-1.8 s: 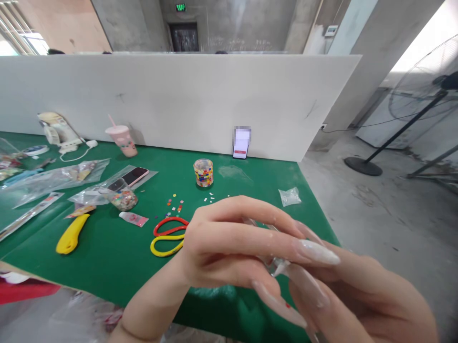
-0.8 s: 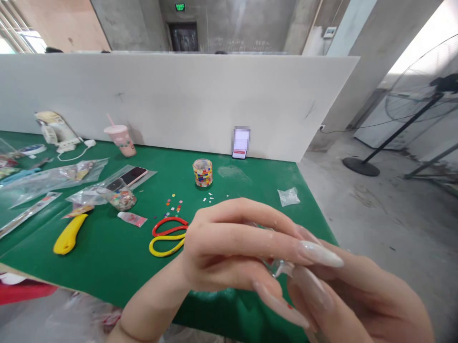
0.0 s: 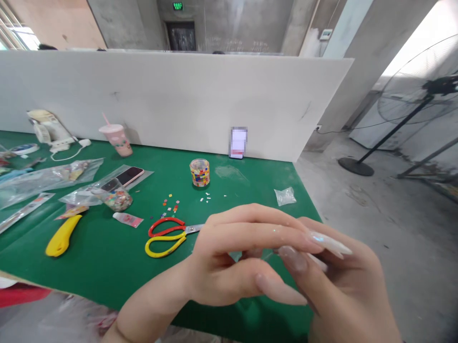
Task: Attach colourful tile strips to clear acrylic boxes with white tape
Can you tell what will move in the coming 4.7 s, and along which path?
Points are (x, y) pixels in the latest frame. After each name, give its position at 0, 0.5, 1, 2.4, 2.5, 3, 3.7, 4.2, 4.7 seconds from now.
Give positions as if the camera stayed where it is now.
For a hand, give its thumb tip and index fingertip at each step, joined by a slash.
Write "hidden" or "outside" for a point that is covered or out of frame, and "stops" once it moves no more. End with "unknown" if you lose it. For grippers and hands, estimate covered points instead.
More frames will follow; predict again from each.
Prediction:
white tape roll: (315, 262) (273, 230) (277, 227) (276, 221) (273, 221) (270, 224) (269, 229) stops
left hand: (277, 274)/(332, 264) (273, 191)/(297, 223) (261, 197)/(282, 204) (266, 205)/(267, 222) (261, 203)/(264, 219) (266, 202)/(262, 226) (270, 205)/(268, 233) (270, 208)/(263, 232) (266, 214)/(278, 194)
right hand: (257, 241)/(276, 272) (280, 207)/(247, 244) (287, 217)/(271, 263) (279, 222)/(284, 266) (275, 222)/(275, 258) (275, 216)/(275, 265) (274, 222)/(289, 282) (276, 224)/(297, 283) (278, 221)/(278, 268)

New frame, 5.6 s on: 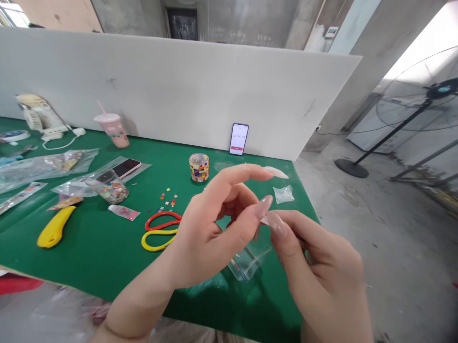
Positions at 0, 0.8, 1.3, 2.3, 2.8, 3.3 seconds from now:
white tape roll: (266, 220) (258, 212) (256, 206) (259, 197) (272, 218) (273, 222)
left hand: (268, 205)/(284, 182) (259, 191)/(253, 181) (265, 194)/(232, 190) (256, 174)/(231, 170) (268, 204)/(271, 176) (265, 183)/(280, 215)
right hand: (264, 218)/(254, 240) (261, 219)/(246, 237) (265, 218)/(243, 232) (262, 212)/(244, 225) (273, 213)/(263, 239) (279, 219)/(268, 246)

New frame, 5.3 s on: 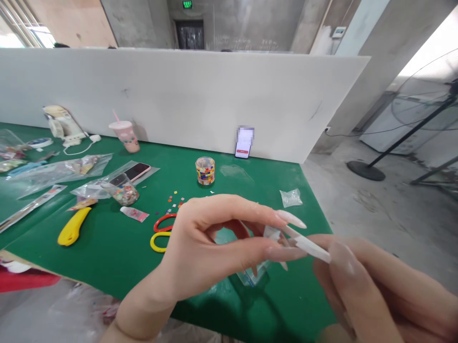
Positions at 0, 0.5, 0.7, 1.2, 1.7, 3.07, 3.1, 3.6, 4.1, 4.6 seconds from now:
white tape roll: hidden hidden hidden (277, 247) (274, 241) (336, 279) (336, 280) (284, 212) (271, 207) (264, 204)
small pale tile piece: (272, 233) (281, 250) (279, 251) hidden hidden hidden hidden hidden (270, 234) (277, 245)
left hand: (299, 264)/(296, 227) (296, 262)/(324, 247) (294, 256)/(311, 244) (280, 251)/(309, 253) (276, 246)/(298, 247) unknown

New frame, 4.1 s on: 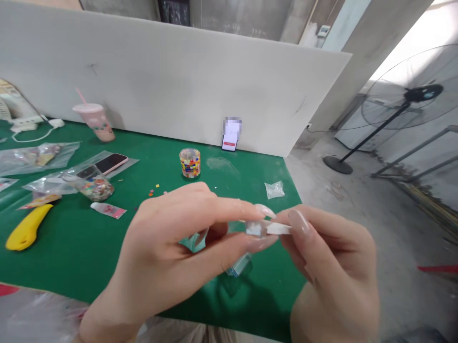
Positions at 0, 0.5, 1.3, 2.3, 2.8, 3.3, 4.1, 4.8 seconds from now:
white tape roll: (256, 199) (249, 196) hidden (251, 217) stops
clear acrylic box with tile strip: (238, 265) (237, 261) (236, 258) (301, 307) (284, 253) (316, 272) (312, 330) outside
small pale tile piece: (254, 229) (261, 240) hidden hidden hidden hidden hidden hidden
left hand: (256, 230)/(266, 227) (261, 238)/(275, 236) (254, 221)/(276, 229) (273, 260)/(267, 309) (276, 250)/(273, 296) (275, 244)/(280, 273) (319, 288)/(285, 279) (315, 286)/(283, 295)

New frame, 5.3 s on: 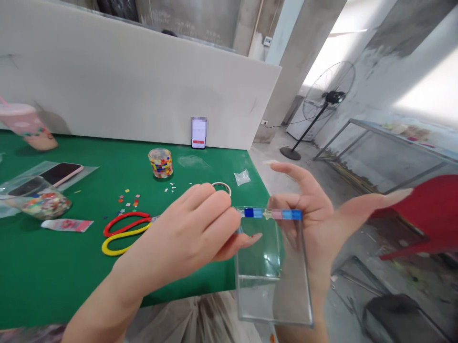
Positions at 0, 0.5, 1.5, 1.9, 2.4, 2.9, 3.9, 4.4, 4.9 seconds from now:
clear acrylic box with tile strip: (272, 259) (268, 295) outside outside hidden outside (251, 342) (224, 297) (208, 226)
small pale tile piece: hidden hidden hidden (241, 279) (238, 291) (226, 287) (211, 281) hidden hidden
left hand: (244, 225)/(220, 235) (248, 249)/(217, 246) (263, 285)/(215, 269) (280, 325)/(209, 283) (251, 293)/(258, 238) (250, 284)/(231, 299) (245, 311)/(190, 304) (224, 286)/(179, 273) (207, 214)/(207, 207)
right hand: (380, 180)/(260, 171) (405, 206)/(271, 184) unknown

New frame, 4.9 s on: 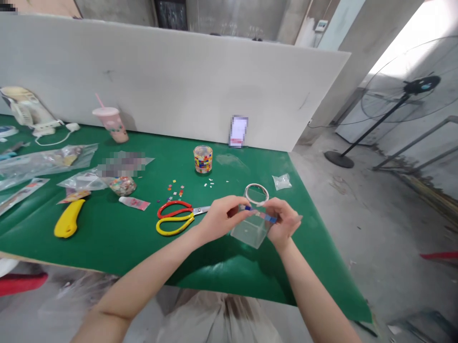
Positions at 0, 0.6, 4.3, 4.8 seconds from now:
white tape roll: (256, 194) (256, 194) (320, 201) (321, 192)
clear acrylic box with tile strip: (252, 227) (245, 214) (262, 211) (262, 211)
left hand: (252, 215)/(250, 207) (240, 226)/(241, 214) unknown
right hand: (260, 213)/(260, 200) (242, 231)/(243, 216) (357, 160)/(359, 153) (371, 165)/(381, 152)

